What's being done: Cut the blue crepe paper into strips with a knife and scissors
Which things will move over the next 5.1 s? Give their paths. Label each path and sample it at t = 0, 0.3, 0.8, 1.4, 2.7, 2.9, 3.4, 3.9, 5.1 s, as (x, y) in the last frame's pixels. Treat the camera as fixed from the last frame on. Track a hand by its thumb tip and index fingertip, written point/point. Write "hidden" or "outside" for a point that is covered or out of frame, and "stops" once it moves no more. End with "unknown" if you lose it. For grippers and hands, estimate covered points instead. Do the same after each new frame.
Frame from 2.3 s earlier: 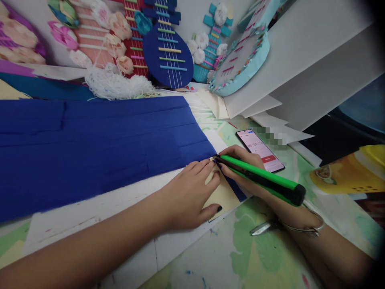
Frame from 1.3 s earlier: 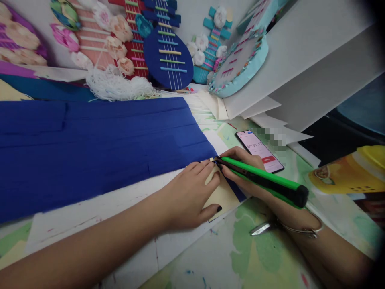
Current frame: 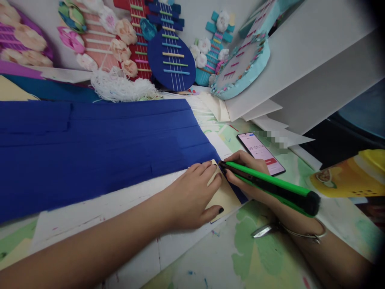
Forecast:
green and black utility knife: (261, 179) (262, 178) (264, 177) (261, 178) (268, 180) (268, 181) (269, 182) (271, 179) (272, 185)
right hand: (225, 171)/(227, 167) (226, 171)/(227, 167) (226, 170)/(228, 165) (225, 170)/(226, 163) (230, 173)/(231, 169) (229, 174)/(230, 170) (230, 174)/(231, 171) (231, 173)/(233, 170) (232, 178)/(235, 174)

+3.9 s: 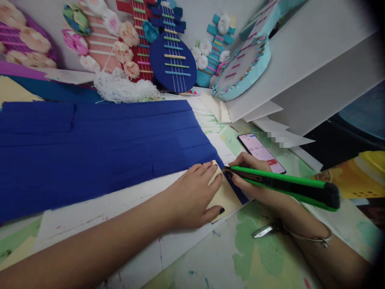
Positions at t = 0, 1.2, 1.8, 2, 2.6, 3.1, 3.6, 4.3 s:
green and black utility knife: (271, 180) (272, 185) (269, 203) (268, 202) (270, 204) (273, 207) (276, 210) (277, 212)
right hand: (232, 174)/(234, 171) (232, 178)/(235, 175) (234, 184)/(233, 177) (234, 182)/(234, 177) (236, 186)/(235, 179) (236, 186)/(236, 179) (237, 188)/(237, 181) (238, 190)/(238, 182)

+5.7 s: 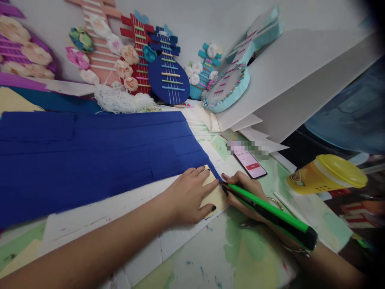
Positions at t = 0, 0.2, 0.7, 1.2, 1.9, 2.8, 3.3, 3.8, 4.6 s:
green and black utility knife: (261, 206) (263, 208) (264, 210) (265, 212) (266, 214) (270, 217) (273, 221) (276, 224) (279, 228)
left hand: (215, 207)/(219, 182) (214, 207)/(219, 181) (215, 206)/(219, 181) (215, 207)/(219, 181) (214, 206)/(219, 182) (214, 207)/(219, 182) (214, 207)/(219, 182) (213, 205)/(228, 191) (214, 204)/(229, 191)
right hand: (229, 193)/(231, 187) (230, 192)/(231, 189) (231, 196)/(233, 190) (231, 197)/(233, 192) (231, 199)/(233, 192) (233, 201)/(236, 195) (235, 204)/(237, 198) (237, 204)/(239, 200) (239, 209)/(240, 202)

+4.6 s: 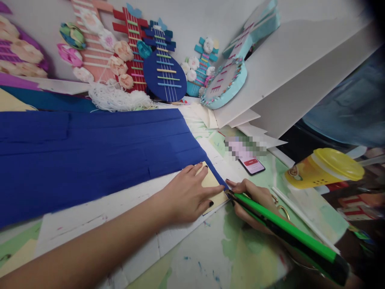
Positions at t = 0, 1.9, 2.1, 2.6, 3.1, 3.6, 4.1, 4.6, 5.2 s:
green and black utility knife: (276, 222) (281, 232) (283, 233) (283, 166) (218, 148) (219, 151) (219, 151) (215, 167) (211, 170)
left hand: (211, 200)/(226, 187) (211, 200)/(226, 188) (211, 200)/(226, 188) (212, 202)/(224, 187) (215, 205)/(223, 186) (218, 209)/(223, 185) (214, 203)/(221, 184) (214, 210)/(221, 186) (214, 209)/(213, 192)
right hand: (236, 204)/(237, 197) (240, 210)/(242, 205) (240, 213)/(241, 206) (242, 163)/(241, 150) (203, 151)/(201, 148) (199, 154)/(200, 154) (200, 153)/(201, 152) (200, 159)/(193, 158) (199, 157)/(195, 162)

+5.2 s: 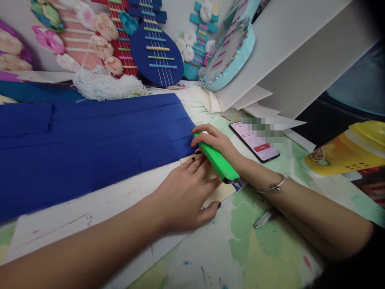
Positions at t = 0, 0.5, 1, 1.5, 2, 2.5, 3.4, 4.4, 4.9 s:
green and black utility knife: (214, 157) (214, 157) (227, 140) (218, 135) (216, 136) (212, 135) (213, 134) (215, 133) (216, 133)
left hand: (218, 203)/(217, 184) (219, 204)/(217, 184) (219, 203)/(225, 175) (222, 203)/(214, 166) stops
right hand: (198, 143)/(193, 149) (198, 149)/(191, 151) (206, 135)/(195, 122) (198, 149)/(196, 142) (197, 149)/(195, 143) (195, 147)/(194, 145) (196, 147)/(195, 144) (200, 145)/(198, 143) (201, 146)/(199, 143)

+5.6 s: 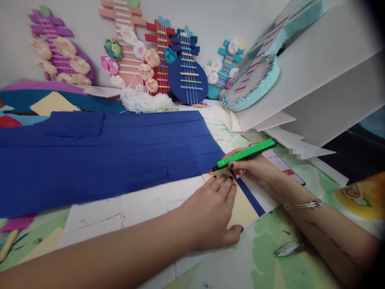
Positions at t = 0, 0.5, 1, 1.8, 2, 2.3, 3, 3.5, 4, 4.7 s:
green and black utility knife: (243, 155) (246, 153) (248, 153) (252, 152) (251, 152) (254, 151) (255, 151) (256, 150) (258, 150) (261, 150)
right hand: (228, 164)/(224, 160) (230, 164)/(227, 161) (231, 163)/(230, 161) (236, 163)/(235, 159) (235, 166)/(235, 159) (237, 163)/(237, 159) (240, 162)/(239, 158) (243, 160)/(243, 156) (245, 160)/(243, 155) (246, 160)/(244, 155)

